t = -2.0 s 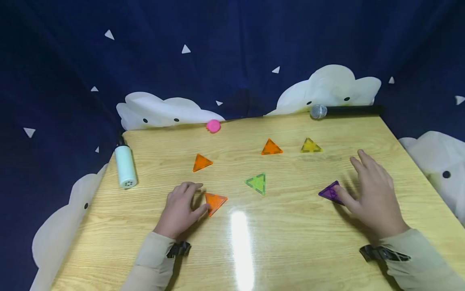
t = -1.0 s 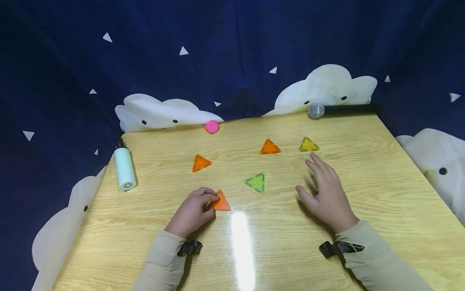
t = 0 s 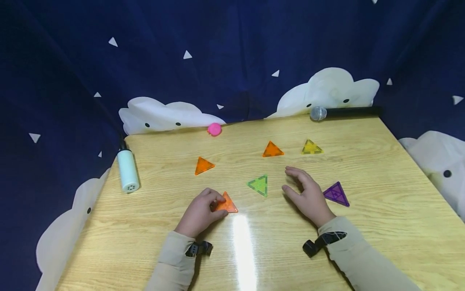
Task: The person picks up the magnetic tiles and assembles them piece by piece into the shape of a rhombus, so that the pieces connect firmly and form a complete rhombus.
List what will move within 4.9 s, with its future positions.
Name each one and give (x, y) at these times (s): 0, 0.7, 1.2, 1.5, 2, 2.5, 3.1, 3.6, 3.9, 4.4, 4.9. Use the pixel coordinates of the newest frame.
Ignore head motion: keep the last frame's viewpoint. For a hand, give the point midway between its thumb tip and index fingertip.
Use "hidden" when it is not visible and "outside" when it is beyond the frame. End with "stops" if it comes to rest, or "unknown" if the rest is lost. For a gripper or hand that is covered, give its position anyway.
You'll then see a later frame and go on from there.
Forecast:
orange triangular magnetic tile: (227, 205) (227, 205) (227, 204) (228, 206) (228, 206) (229, 206) (233, 208) (233, 208) (233, 208) (234, 209) (241, 211)
left hand: (228, 208) (228, 208) (228, 207) (229, 209) (229, 208) (231, 208) (234, 210) (234, 210) (234, 210) (236, 211) (243, 213)
right hand: (286, 178) (271, 185) (264, 186) stops

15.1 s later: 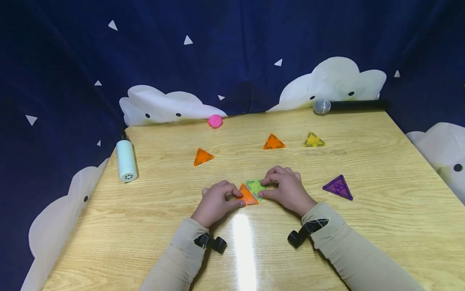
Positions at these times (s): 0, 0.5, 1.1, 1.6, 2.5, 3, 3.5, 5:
left hand: (246, 201) (246, 201) (246, 201) (246, 201) (246, 201) (246, 201) (237, 190) (203, 161)
right hand: (261, 189) (260, 190) (266, 183) (267, 182) (266, 180) (260, 187) stops

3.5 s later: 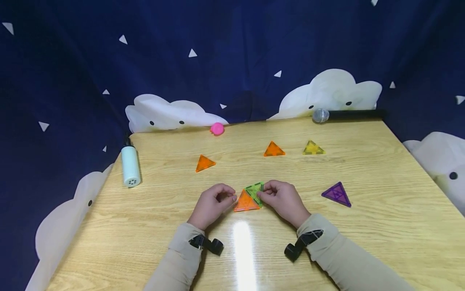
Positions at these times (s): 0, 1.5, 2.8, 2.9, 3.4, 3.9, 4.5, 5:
orange triangular magnetic tile: (204, 163) (204, 163) (210, 169) (209, 170) (206, 170) (212, 174) (220, 180) (222, 182)
left hand: (238, 196) (205, 167) (213, 171) (213, 170) (209, 165) (215, 171) (223, 179) (225, 182)

